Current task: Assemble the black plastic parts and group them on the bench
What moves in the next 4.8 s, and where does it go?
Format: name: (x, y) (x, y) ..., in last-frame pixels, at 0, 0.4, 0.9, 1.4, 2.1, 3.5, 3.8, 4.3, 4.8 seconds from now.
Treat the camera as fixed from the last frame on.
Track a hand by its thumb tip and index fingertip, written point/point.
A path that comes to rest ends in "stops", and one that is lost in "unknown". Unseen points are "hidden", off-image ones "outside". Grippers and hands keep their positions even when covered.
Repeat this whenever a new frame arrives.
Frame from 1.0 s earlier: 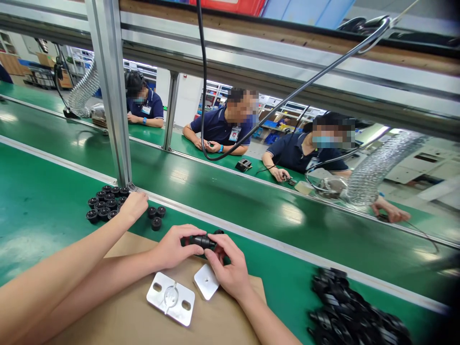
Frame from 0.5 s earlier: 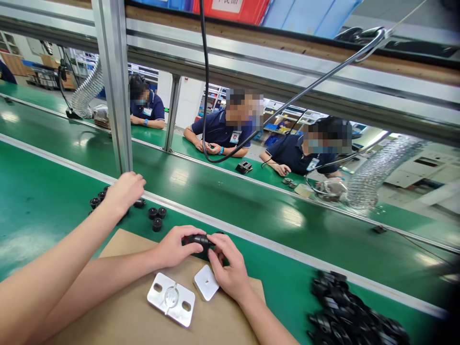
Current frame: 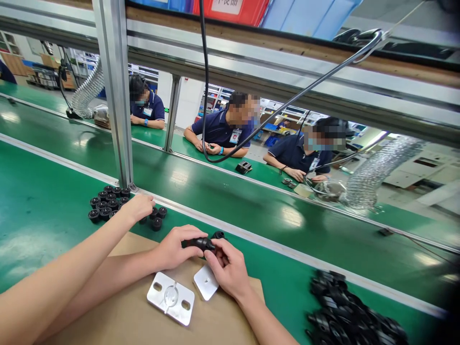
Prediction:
black plastic cap and housing assembly: (202, 243) (202, 243) (203, 241) (203, 241) (203, 242) (208, 241) (210, 244) (214, 237) (215, 235)
left hand: (203, 252)/(210, 239) (202, 250)/(208, 238) (202, 250)/(208, 235) (202, 245)/(206, 236) (202, 246)/(207, 239) (198, 240)/(205, 223) (194, 248)/(206, 228) (178, 236)/(190, 235) (157, 220)/(166, 219)
right hand: (207, 252)/(208, 247) (210, 251)/(206, 238) (209, 250)/(208, 240) (210, 250)/(207, 239) (214, 250)/(207, 240) (210, 248)/(209, 236) (209, 247)/(209, 237) (214, 240)/(217, 222) (315, 259)/(325, 261)

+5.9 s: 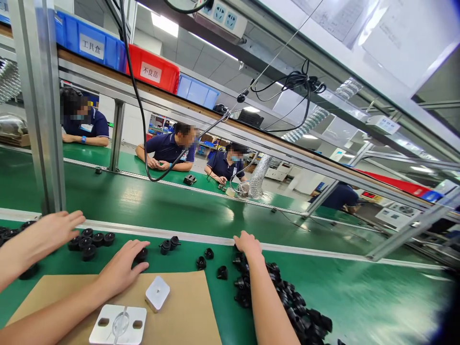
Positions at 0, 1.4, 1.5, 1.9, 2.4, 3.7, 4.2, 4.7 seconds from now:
round black plastic cap: (141, 255) (150, 255) (151, 254) (149, 255) (148, 253) hidden hidden (153, 254)
right hand: (233, 240)/(238, 238) (153, 267)/(159, 252) (153, 266)/(159, 251) (156, 263)/(160, 246) (160, 257)/(160, 246) unknown

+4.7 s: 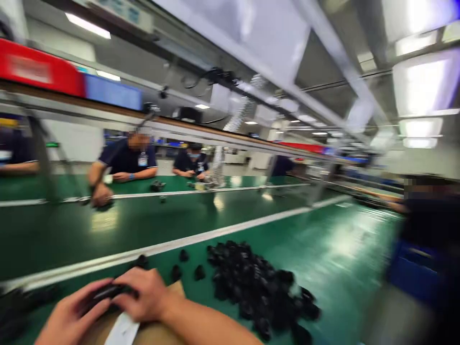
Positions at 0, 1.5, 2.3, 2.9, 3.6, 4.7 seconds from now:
round black plastic cap: (103, 291) (104, 291) (105, 290) (106, 290) (107, 291) (112, 288)
black plastic flanged housing: (122, 289) (115, 285) (115, 283) (116, 285) (120, 285) (125, 280)
left hand: (114, 295)/(114, 282) (102, 301)/(106, 282) stops
right hand: (108, 304)/(108, 289) (117, 290)/(105, 286) (121, 287)/(105, 286) (119, 288)/(103, 287) (114, 295)/(108, 282) (116, 293)/(111, 282)

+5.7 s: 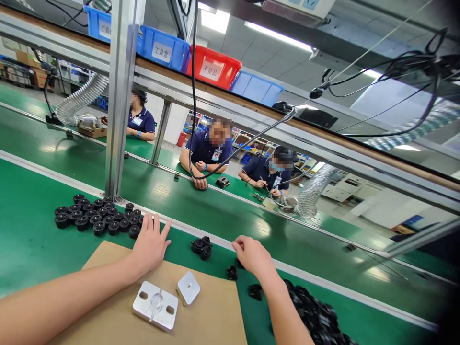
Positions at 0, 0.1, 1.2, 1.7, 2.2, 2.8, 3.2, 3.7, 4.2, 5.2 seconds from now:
black plastic flanged housing: (239, 263) (239, 263) (198, 246) (195, 247) (193, 247) (192, 247) stops
left hand: (167, 239)/(170, 220) (168, 239)/(172, 221) (185, 251)/(187, 240) (186, 255)/(193, 241) (185, 255)/(193, 241) (186, 255)/(192, 242) (185, 255)/(190, 242) (186, 256)/(190, 242) (186, 259)/(190, 244) (186, 258)/(191, 238)
right hand: (235, 244)/(234, 249) (243, 250)/(240, 252) (199, 250)/(198, 241) (197, 253)/(196, 243) (198, 253)/(192, 241) (197, 254)/(189, 241) (197, 254)/(189, 242) (197, 255)/(189, 244) (194, 257)/(189, 247) (192, 252)/(193, 257)

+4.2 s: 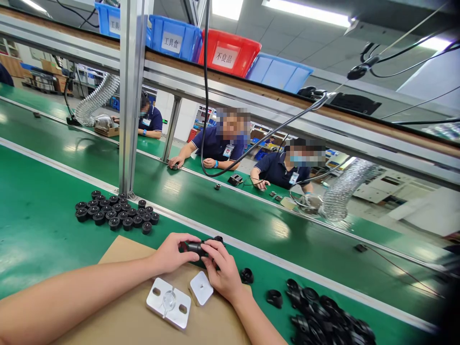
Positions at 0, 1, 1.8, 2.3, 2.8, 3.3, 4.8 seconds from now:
round black plastic cap: (193, 247) (194, 247) (198, 243) (201, 254) (207, 252) (207, 252) hidden
black plastic flanged housing: (203, 249) (204, 250) (207, 247) (209, 253) (216, 251) (216, 251) hidden
round black plastic cap: (155, 218) (155, 218) (155, 218) (155, 218) hidden hidden (193, 247)
black plastic flanged housing: (247, 276) (247, 276) (247, 276) (247, 276) (247, 276) (246, 271) (206, 249)
left hand: (198, 258)/(202, 243) (198, 257)/(203, 238) (194, 246)/(201, 234) (198, 265)/(202, 233) (156, 219)/(163, 216) (163, 227)/(170, 228) (198, 256)/(203, 242)
right hand: (206, 257)/(201, 246) (204, 252)/(205, 257) (206, 251)/(204, 246) (202, 253)/(206, 255) (243, 246)/(245, 252) (248, 274)/(247, 267) (207, 253)/(205, 240)

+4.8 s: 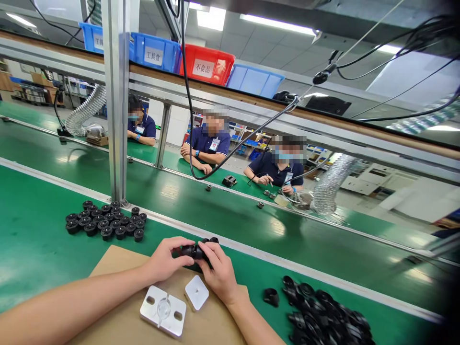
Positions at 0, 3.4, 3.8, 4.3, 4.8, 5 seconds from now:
left hand: (193, 260)/(197, 245) (195, 263)/(194, 246) (192, 248)/(195, 239) (190, 252)/(194, 234) (188, 249)/(194, 235) (184, 256)/(195, 237)
right hand: (202, 256)/(198, 243) (197, 261)/(197, 253) (200, 260)/(199, 251) (203, 257)/(200, 247) (202, 257)/(199, 247) (197, 260)/(198, 253)

